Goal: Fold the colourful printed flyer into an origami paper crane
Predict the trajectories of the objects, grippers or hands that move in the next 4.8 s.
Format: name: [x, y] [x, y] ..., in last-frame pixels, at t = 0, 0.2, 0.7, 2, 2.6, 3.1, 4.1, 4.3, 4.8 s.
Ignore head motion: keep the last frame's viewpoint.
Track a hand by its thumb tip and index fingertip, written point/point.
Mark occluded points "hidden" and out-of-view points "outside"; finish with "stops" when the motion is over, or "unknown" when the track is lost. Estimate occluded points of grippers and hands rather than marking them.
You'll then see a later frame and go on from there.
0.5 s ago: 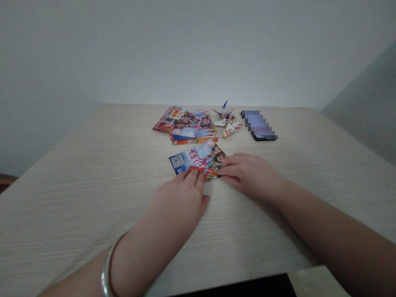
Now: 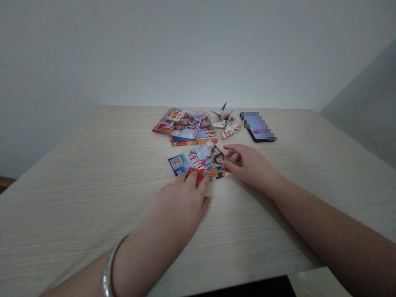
left hand: [206, 195]/[209, 178] [206, 196]/[209, 182] [208, 196]/[208, 179] [210, 199]/[206, 180] [208, 198]/[207, 178] [209, 201]/[204, 181] [214, 198]/[217, 174] [215, 200]/[218, 174] [216, 201]/[218, 176]
right hand: [221, 162]/[221, 149] [222, 163]/[220, 148] [226, 170]/[219, 173] [221, 175]/[218, 175] [221, 174]/[216, 174] [226, 175]/[219, 176] [231, 170]/[231, 172] [227, 171]/[230, 175] [229, 174]/[231, 176]

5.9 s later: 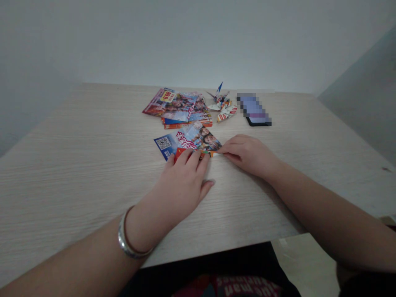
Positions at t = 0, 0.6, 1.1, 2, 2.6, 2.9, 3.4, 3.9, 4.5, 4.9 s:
right hand: [223, 154]/[215, 154] [225, 154]/[217, 155] [225, 155]/[217, 155] [224, 156]/[216, 155] [223, 157]/[216, 157] [222, 157]/[216, 158] [231, 153]/[226, 155] [223, 159]/[216, 158] [228, 154]/[219, 154] [221, 153]/[215, 153]

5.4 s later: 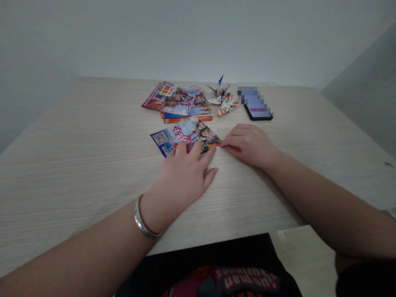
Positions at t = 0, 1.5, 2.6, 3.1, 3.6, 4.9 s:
colourful printed flyer sheet with QR code: [187, 135] [187, 135] [190, 133] [194, 134] [196, 134] [214, 131]
left hand: [215, 168]/[214, 148] [214, 173]/[211, 149] [214, 169]/[211, 150] [193, 163]/[192, 159] [192, 155]/[179, 158] [225, 148]/[216, 152]
right hand: [226, 144]/[221, 147] [224, 150]/[219, 151] [229, 152]/[222, 153] [232, 151]/[225, 152] [233, 151]/[226, 151] [230, 152]/[229, 152]

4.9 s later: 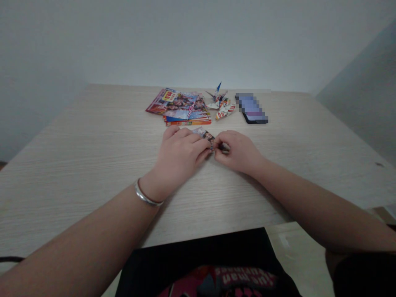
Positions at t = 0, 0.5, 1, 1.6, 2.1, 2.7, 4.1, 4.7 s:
colourful printed flyer sheet with QR code: [202, 134] [202, 136] [204, 137] [206, 140] [202, 141] [205, 136] [208, 144] [217, 145]
left hand: [210, 148]/[204, 152] [198, 142]/[196, 146] [197, 141]/[196, 144] [198, 152]/[197, 156] [187, 151]/[185, 154] [192, 150]/[197, 147] [193, 156]/[199, 145] [198, 160]/[200, 159]
right hand: [216, 152]/[215, 152] [222, 147]/[218, 146] [219, 143]/[215, 144] [220, 151]/[217, 153] [234, 144]/[233, 145] [220, 158]/[218, 159] [225, 155]/[215, 151] [222, 154]/[236, 158]

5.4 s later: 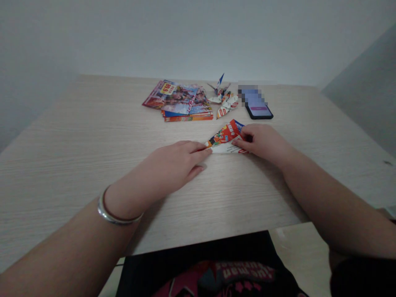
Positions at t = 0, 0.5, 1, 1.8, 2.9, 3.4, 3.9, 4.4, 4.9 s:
colourful printed flyer sheet with QR code: [228, 139] [221, 132] [220, 134] [219, 135] [219, 138] [219, 137] [219, 137] [217, 137] [216, 139]
left hand: [201, 165]/[209, 154] [213, 176]/[219, 152] [208, 175]/[211, 151] [211, 174]/[210, 152] [204, 165]/[208, 153] [206, 165]/[210, 152] [207, 168]/[209, 155] [207, 163]/[208, 156] [207, 160]/[209, 152]
right hand: [233, 142]/[246, 145] [222, 147]/[221, 143] [219, 140]/[221, 142] [218, 141]/[220, 142] [220, 143]/[221, 143] [220, 144]/[220, 147] [216, 144]/[220, 146] [215, 143]/[218, 145] [215, 145]/[216, 147]

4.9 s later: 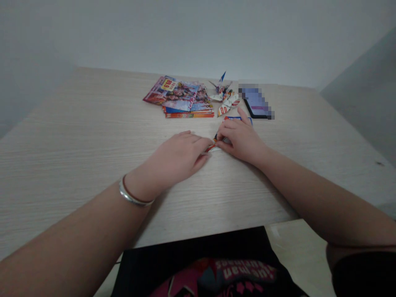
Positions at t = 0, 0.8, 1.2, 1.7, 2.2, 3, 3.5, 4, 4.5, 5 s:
left hand: [209, 155]/[210, 148] [209, 161]/[212, 153] [207, 157]/[207, 156] [209, 160]/[213, 153] [208, 161]/[207, 157] [209, 159]/[214, 152] [209, 162]/[217, 151] [210, 164]/[215, 153] [212, 161]/[210, 159] [210, 159]/[210, 158]

